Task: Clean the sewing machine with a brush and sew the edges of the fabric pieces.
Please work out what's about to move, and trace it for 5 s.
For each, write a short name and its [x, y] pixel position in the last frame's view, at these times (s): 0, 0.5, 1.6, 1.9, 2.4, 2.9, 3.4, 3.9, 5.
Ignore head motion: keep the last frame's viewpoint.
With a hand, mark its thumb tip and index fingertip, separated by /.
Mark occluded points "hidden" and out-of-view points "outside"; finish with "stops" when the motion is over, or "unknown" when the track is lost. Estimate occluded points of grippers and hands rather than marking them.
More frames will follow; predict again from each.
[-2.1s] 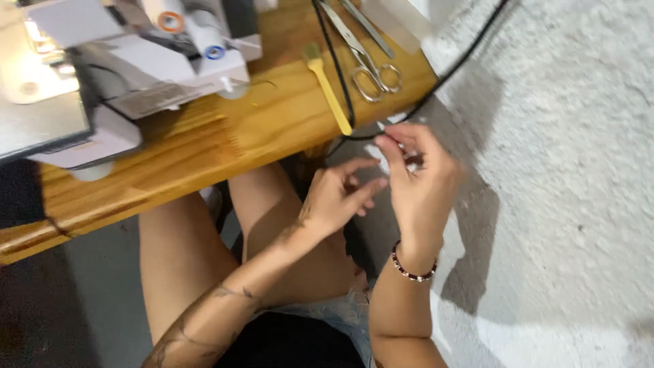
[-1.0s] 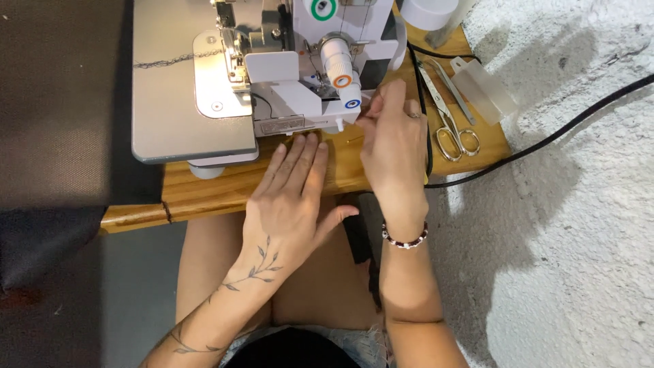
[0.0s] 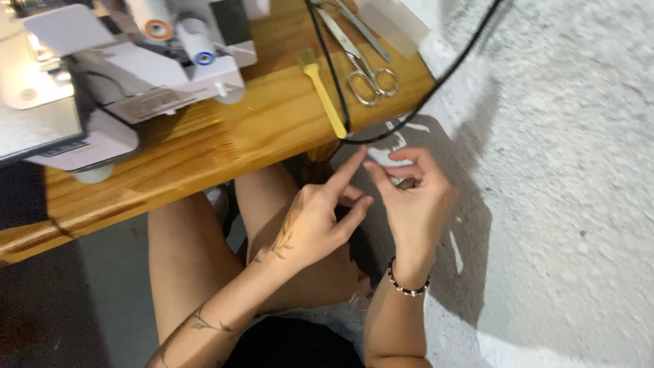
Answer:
left hand: [366, 202]/[364, 145] [233, 199]/[234, 181] [269, 166]/[266, 132] [296, 182]/[288, 173] [319, 200]/[334, 131] [175, 271]/[179, 265] [143, 294]/[149, 292] [225, 258]/[226, 253] [261, 217]/[262, 211]
right hand: [369, 165]/[390, 159] [214, 148]/[225, 99] outside outside [328, 91]/[315, 82] [282, 171]/[283, 171] [113, 110]/[94, 90] [138, 104]/[125, 94] [293, 138]/[310, 97]

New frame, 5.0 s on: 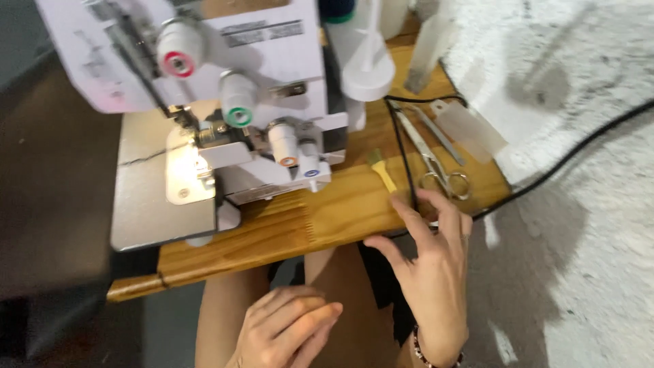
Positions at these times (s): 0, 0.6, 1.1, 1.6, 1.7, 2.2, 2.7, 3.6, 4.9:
yellow cleaning brush: [386, 179] [306, 214] [272, 197] [281, 209] [275, 198] [256, 186] [315, 239] [265, 220] [126, 130]
left hand: [337, 316]/[339, 310] [207, 275]/[210, 268] [219, 282]/[225, 274] [224, 285]/[233, 281] [229, 285]/[234, 282] [235, 289]/[242, 284] [233, 289]/[244, 285] [82, 295]/[102, 276] outside
right hand: [370, 236]/[390, 201] [335, 227]/[337, 221] [288, 207]/[286, 200] [289, 207]/[281, 196] [293, 204]/[285, 200] [281, 209]/[267, 205] [333, 245]/[325, 256] [268, 241]/[287, 226] [74, 156]/[87, 151]

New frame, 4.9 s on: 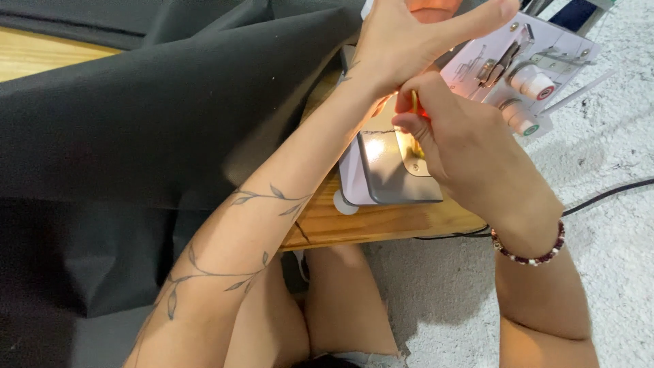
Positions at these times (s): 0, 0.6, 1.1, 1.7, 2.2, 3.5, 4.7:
yellow cleaning brush: [416, 107] [460, 145] [502, 181] [486, 211] [483, 161] [485, 129] [554, 180]
left hand: [504, 12]/outside [492, 23]/[465, 13] [461, 62]/[435, 4] [407, 120]/[370, 111] [383, 82]/[374, 78] [384, 81]/[376, 67] outside/[495, 32]
right hand: [399, 117]/[414, 117] [401, 123]/[409, 126] [524, 165]/[503, 161] [509, 199]/[487, 197] [485, 166]/[487, 162] [505, 116]/[488, 109] [583, 201]/[575, 195]

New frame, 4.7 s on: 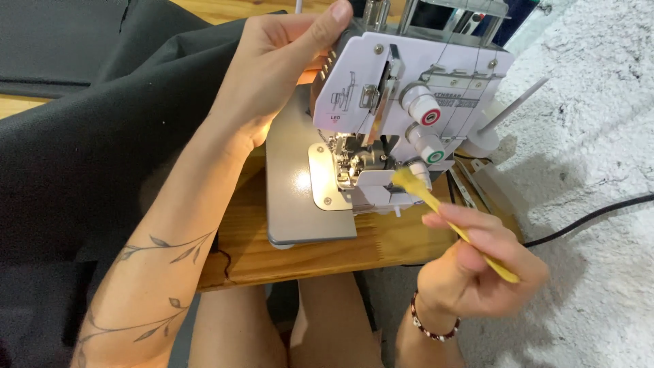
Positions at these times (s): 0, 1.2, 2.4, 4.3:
yellow cleaning brush: [453, 224] [382, 185] [255, 131] [347, 145]
left hand: [346, 11]/[359, 64] [297, 35]/[350, 88] [288, 174]/[306, 146] [337, 111]/[342, 126]
right hand: [476, 252]/[483, 240] [405, 194]/[399, 197] [235, 131]/[263, 91] unknown

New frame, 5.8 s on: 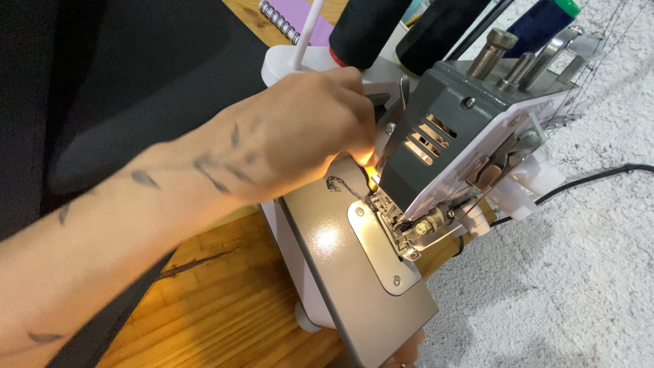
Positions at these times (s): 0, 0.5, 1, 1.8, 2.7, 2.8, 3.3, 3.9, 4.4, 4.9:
yellow cleaning brush: [371, 172] [334, 208] [280, 260] [542, 332] [459, 315] [437, 286] [401, 256] [412, 278] [473, 305] [469, 298]
left hand: [313, 132]/[360, 159] [260, 126]/[261, 163] [171, 207]/[205, 262] outside [341, 182]/[321, 181] [331, 176]/[337, 162] [329, 169]/[332, 169] [328, 178]/[330, 174] [335, 174]/[331, 166] [331, 175]/[325, 170]

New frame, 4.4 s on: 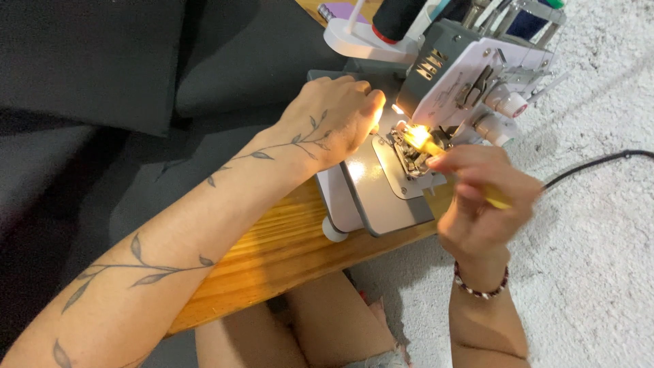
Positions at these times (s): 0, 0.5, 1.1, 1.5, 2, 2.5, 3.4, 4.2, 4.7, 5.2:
yellow cleaning brush: [455, 167] [457, 179] [390, 156] [396, 148] [424, 176] [483, 222] [486, 232] [465, 213] [482, 223] [468, 200]
left hand: [368, 118]/[366, 112] [365, 121]/[361, 116] [360, 118]/[358, 117] [367, 119]/[361, 115] [365, 118]/[362, 115] [355, 109]/[357, 108] [416, 36]/[387, 67] [368, 189]/[366, 207] [345, 244]/[346, 252] [378, 254]/[375, 267]
right hand: [471, 183]/[456, 177] [467, 166]/[453, 170] [408, 156]/[389, 158] [404, 163]/[403, 152] [435, 186]/[429, 173] [498, 226]/[453, 223] [504, 229]/[466, 229] [470, 216]/[483, 216] [496, 231]/[500, 233] [479, 209]/[490, 214]

